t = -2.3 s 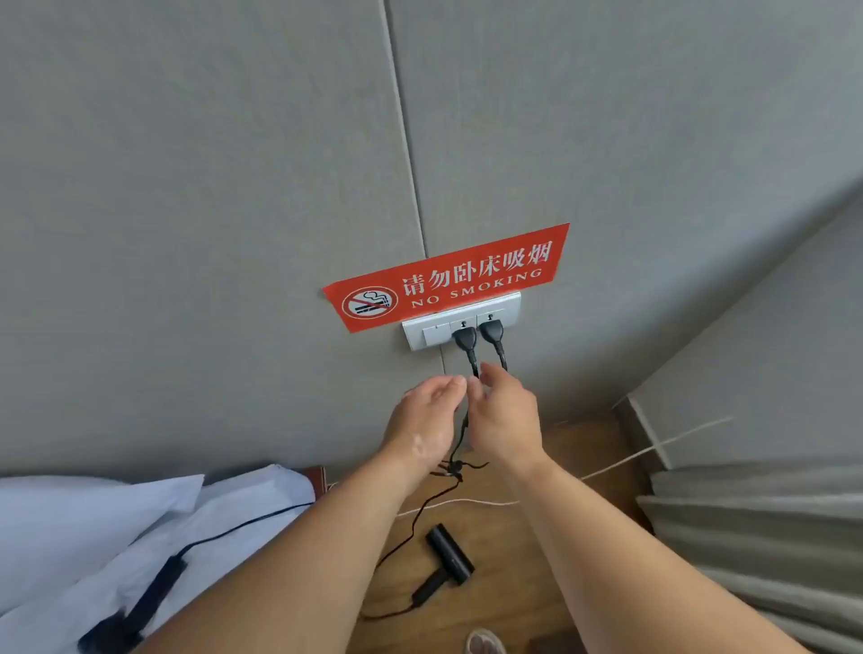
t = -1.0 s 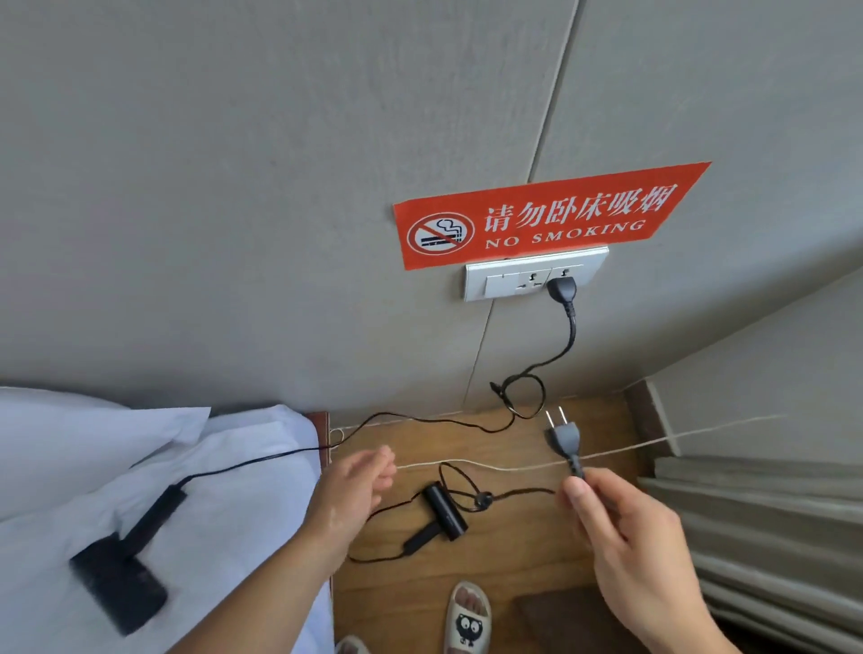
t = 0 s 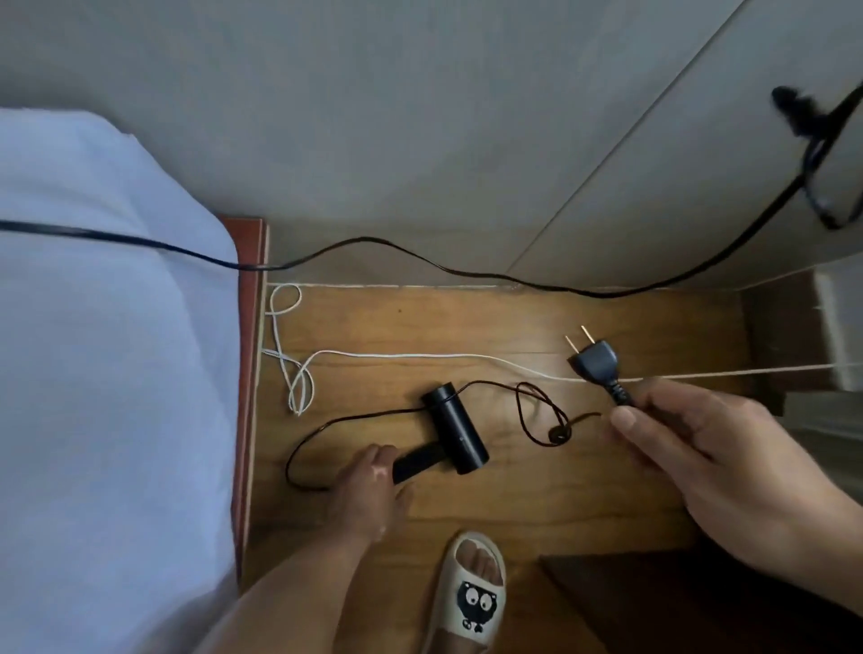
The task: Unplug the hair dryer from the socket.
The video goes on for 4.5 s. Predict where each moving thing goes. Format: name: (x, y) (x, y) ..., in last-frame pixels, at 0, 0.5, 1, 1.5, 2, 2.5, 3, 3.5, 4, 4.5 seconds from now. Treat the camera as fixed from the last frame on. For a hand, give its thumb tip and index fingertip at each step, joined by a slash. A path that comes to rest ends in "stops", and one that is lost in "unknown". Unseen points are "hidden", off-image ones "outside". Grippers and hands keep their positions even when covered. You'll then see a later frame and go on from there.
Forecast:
black hair dryer with cord: (450, 434) (452, 433) (461, 455) hidden hidden hidden hidden hidden hidden hidden
left hand: (417, 483)/(401, 458) (410, 484)/(406, 454) (401, 521)/(390, 465) unknown
right hand: (619, 422)/(596, 424) (511, 419)/(513, 436) (556, 440)/(557, 468) unknown

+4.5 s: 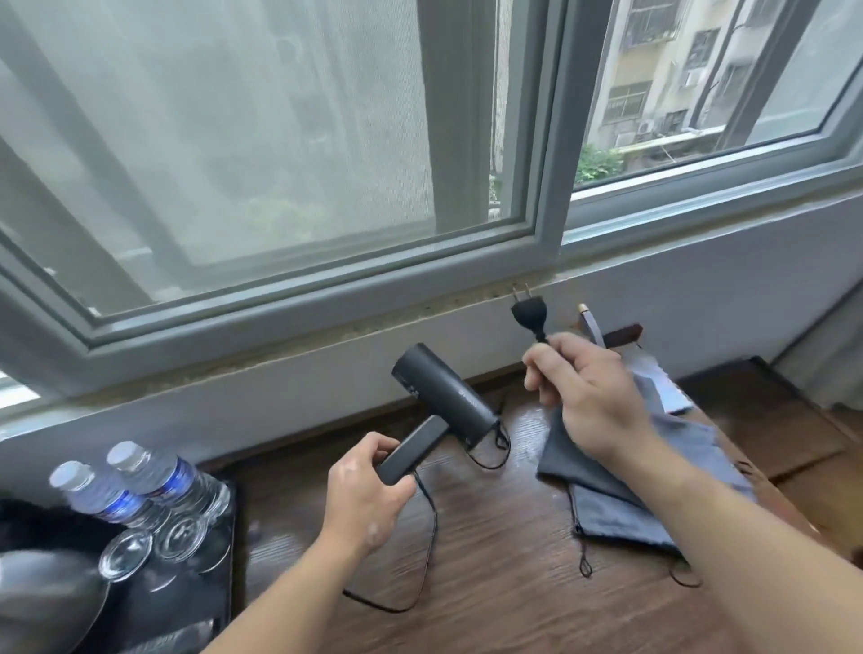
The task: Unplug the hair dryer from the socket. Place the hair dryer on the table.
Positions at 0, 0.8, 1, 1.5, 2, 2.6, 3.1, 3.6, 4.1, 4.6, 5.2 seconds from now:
black hair dryer with cord: (441, 403) (451, 442) (453, 441) (452, 451) (458, 442) stops
left hand: (413, 480)/(405, 458) (415, 492)/(412, 468) (410, 487)/(406, 460) (402, 498)/(386, 470) (309, 623)/(288, 595) outside unknown
right hand: (535, 347)/(533, 380) (480, 453)/(479, 454) (478, 480)/(474, 466) (474, 518)/(472, 509) (443, 573)/(439, 558) outside outside unknown

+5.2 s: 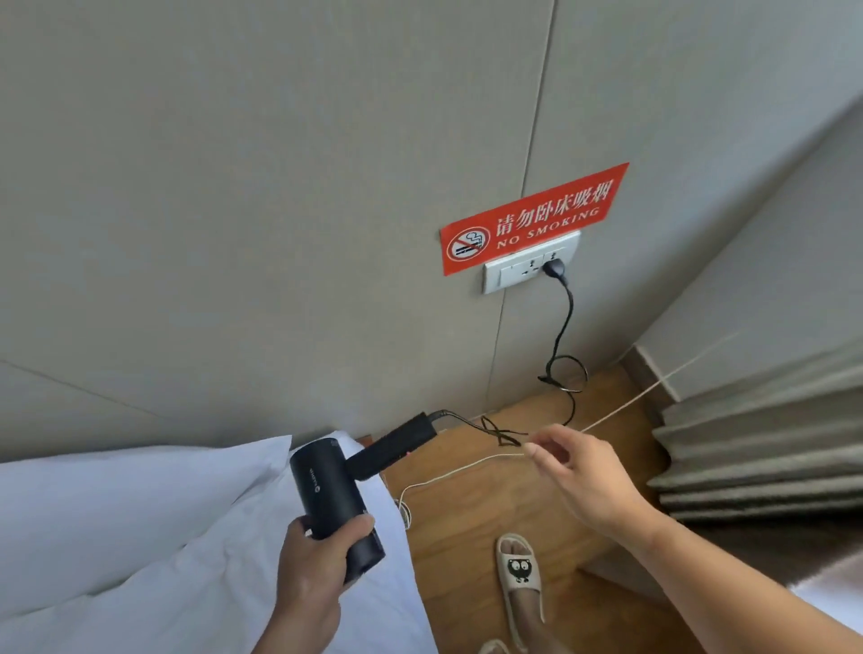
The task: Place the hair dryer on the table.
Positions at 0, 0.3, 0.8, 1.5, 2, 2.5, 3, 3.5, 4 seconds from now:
black hair dryer with cord: (341, 502) (373, 444) (404, 380) (412, 365) (470, 330) (751, 242) hidden hidden hidden
left hand: (376, 519)/(337, 514) (417, 465)/(356, 456) (458, 391)/(412, 383) (457, 384)/(413, 371) (492, 374)/(458, 335) (747, 335)/(677, 246) unknown
right hand: (524, 447)/(523, 442) (573, 316)/(575, 314) (559, 277)/(557, 298) (615, 325)/(614, 346) outside/(837, 333) unknown

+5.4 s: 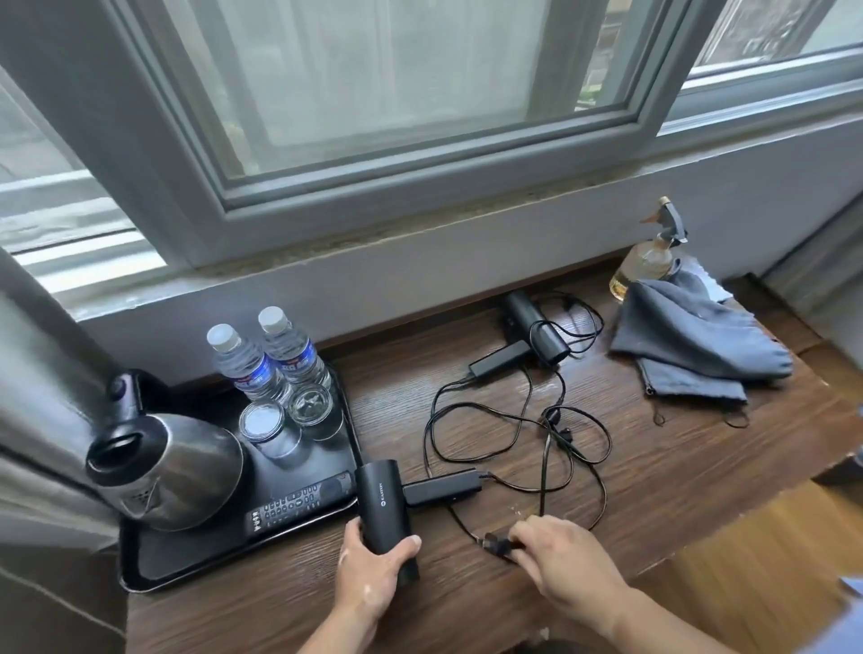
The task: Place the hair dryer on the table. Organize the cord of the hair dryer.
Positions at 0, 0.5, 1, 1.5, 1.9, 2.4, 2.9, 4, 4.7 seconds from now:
black hair dryer with cord: (391, 514) (404, 513) (412, 510) (418, 509) (421, 506) (425, 495) (416, 494) (418, 511) (434, 505)
left hand: (420, 544)/(378, 520) (432, 536)/(383, 527) (415, 499)/(363, 490) (556, 449)/(539, 446) (544, 452)/(546, 442) (529, 454)/(533, 443) (495, 477)/(493, 459) (528, 549)/(525, 547) (551, 431)/(544, 422)
right hand: (512, 562)/(521, 553) (542, 587)/(546, 567) (565, 557)/(553, 549) (604, 469)/(613, 456) (594, 474)/(612, 454) (612, 461)/(612, 456) (613, 444)/(605, 433) (610, 448)/(604, 437) (591, 465)/(585, 454)

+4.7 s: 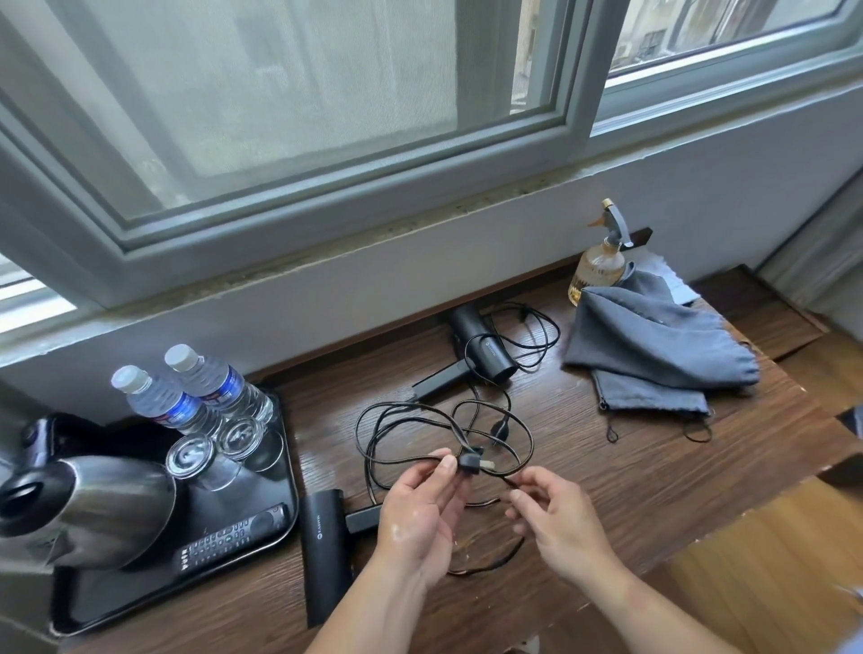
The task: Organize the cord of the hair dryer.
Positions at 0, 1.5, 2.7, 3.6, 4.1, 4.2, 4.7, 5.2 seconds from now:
black hair dryer with cord: (330, 549) (330, 547) (325, 516) (320, 529) (334, 547) (334, 546) (331, 548) (307, 539)
left hand: (457, 465)/(454, 454) (460, 484)/(456, 461) (400, 473)/(391, 449) (387, 480)/(376, 472) (468, 502)/(474, 489) (441, 513)/(443, 503) (355, 548)/(291, 531) (333, 556)/(285, 536)
right hand: (513, 496)/(505, 485) (464, 498)/(467, 462) (592, 472)/(582, 438) (656, 403)/(657, 385) (629, 421)/(634, 413) (644, 429)/(642, 413) (605, 454)/(609, 439) (605, 470)/(611, 462)

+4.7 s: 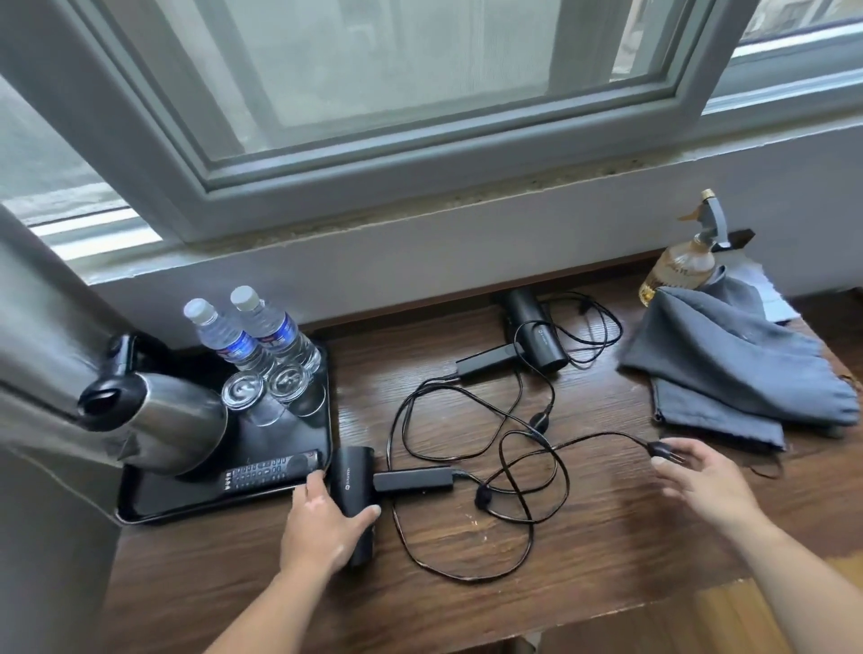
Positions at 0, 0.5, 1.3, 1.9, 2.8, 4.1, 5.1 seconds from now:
black hair dryer with cord: (356, 500) (335, 486) (228, 430) (168, 587) (153, 592) (181, 558) (172, 561)
left hand: (379, 505)/(322, 477) (357, 507)/(316, 480) (250, 447)/(212, 414) (203, 598)/(160, 574) (380, 495)/(380, 479) (416, 466)/(414, 477) (452, 436)/(450, 418)
right hand: (652, 468)/(659, 453) (648, 485)/(656, 478) (504, 415)/(486, 407) (426, 501)/(427, 491) (395, 481)/(397, 470) (465, 462)/(467, 459) (470, 438)/(466, 432)

